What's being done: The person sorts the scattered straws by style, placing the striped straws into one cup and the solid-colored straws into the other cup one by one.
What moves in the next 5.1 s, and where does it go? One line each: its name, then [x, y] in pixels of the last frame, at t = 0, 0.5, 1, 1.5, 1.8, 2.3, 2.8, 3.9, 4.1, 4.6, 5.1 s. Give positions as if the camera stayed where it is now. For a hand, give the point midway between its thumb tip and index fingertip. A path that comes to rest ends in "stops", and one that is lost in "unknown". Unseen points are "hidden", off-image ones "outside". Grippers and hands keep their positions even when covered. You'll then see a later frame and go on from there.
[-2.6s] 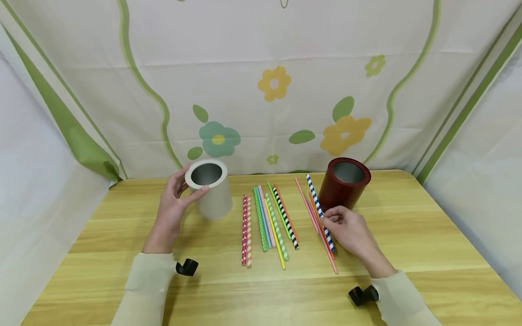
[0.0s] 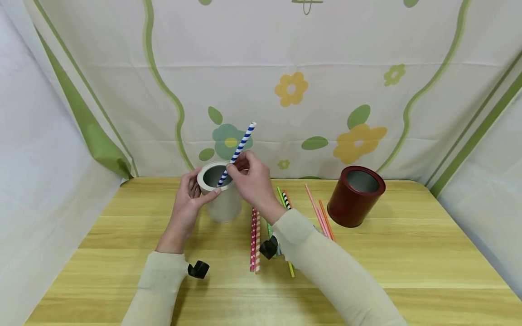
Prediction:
blue and white striped straw: [237, 153] [240, 160] [239, 159] [232, 175] stops
black and white striped straw: [286, 200] [286, 200] [286, 200] [286, 200] [286, 200] [286, 200] [286, 200] [292, 227] [292, 227] [292, 228] [293, 219]
right hand: [229, 163] [232, 170] [229, 169] [229, 172] [228, 172] [252, 173] [284, 195] [290, 218] [289, 218] [289, 217] [290, 206]

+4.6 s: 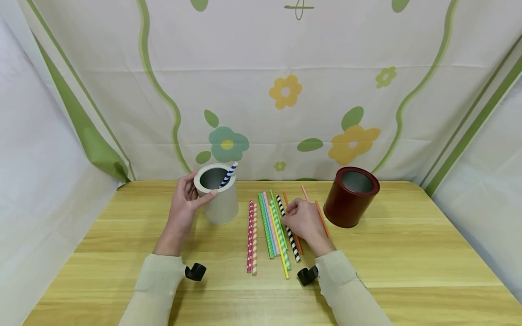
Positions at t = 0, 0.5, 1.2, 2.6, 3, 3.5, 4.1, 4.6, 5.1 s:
black and white striped straw: [288, 228] [289, 220] [287, 206] [267, 160] [252, 159] [241, 163] [236, 165] [236, 168] [228, 170]
right hand: [286, 218] [286, 207] [289, 197] [274, 157] [257, 154] [242, 163] [233, 170] [234, 172] [237, 174]

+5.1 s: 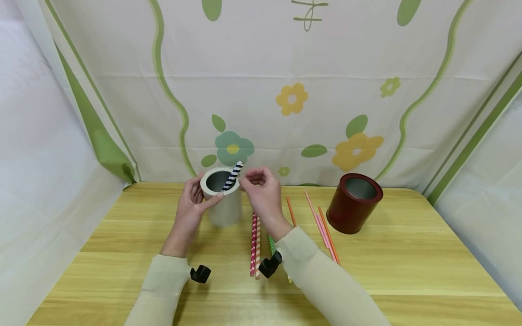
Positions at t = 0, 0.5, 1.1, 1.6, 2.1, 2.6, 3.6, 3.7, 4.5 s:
right hand: [243, 178] [260, 189] [276, 204] [277, 216] stops

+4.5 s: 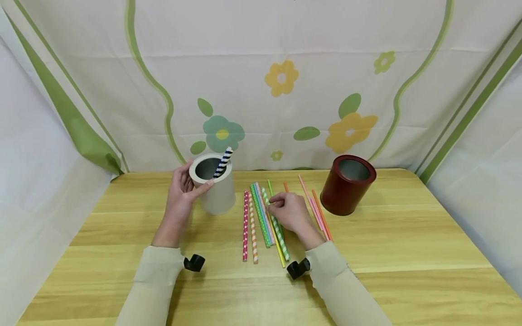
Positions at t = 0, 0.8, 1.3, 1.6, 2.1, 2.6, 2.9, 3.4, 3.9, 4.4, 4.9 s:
green and white striped straw: [276, 224] [273, 207] [272, 198] [273, 188] [265, 155] [247, 157] [236, 157] [230, 156] [230, 158] stops
right hand: [267, 206] [273, 187] [278, 179] [284, 171] [280, 147] [261, 148] [246, 149] [231, 157] [228, 161] stops

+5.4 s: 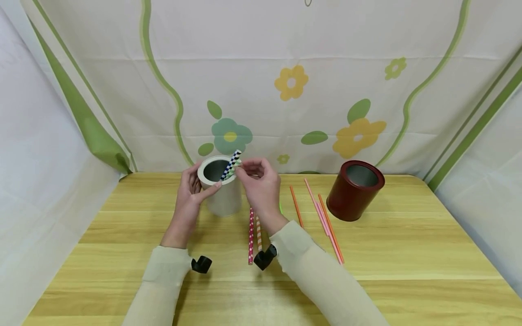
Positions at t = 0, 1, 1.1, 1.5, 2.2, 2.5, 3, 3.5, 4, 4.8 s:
right hand: [239, 166] [270, 187] [271, 191] [272, 199] [269, 209] [270, 210] [271, 211] [270, 212] [270, 212] [277, 198]

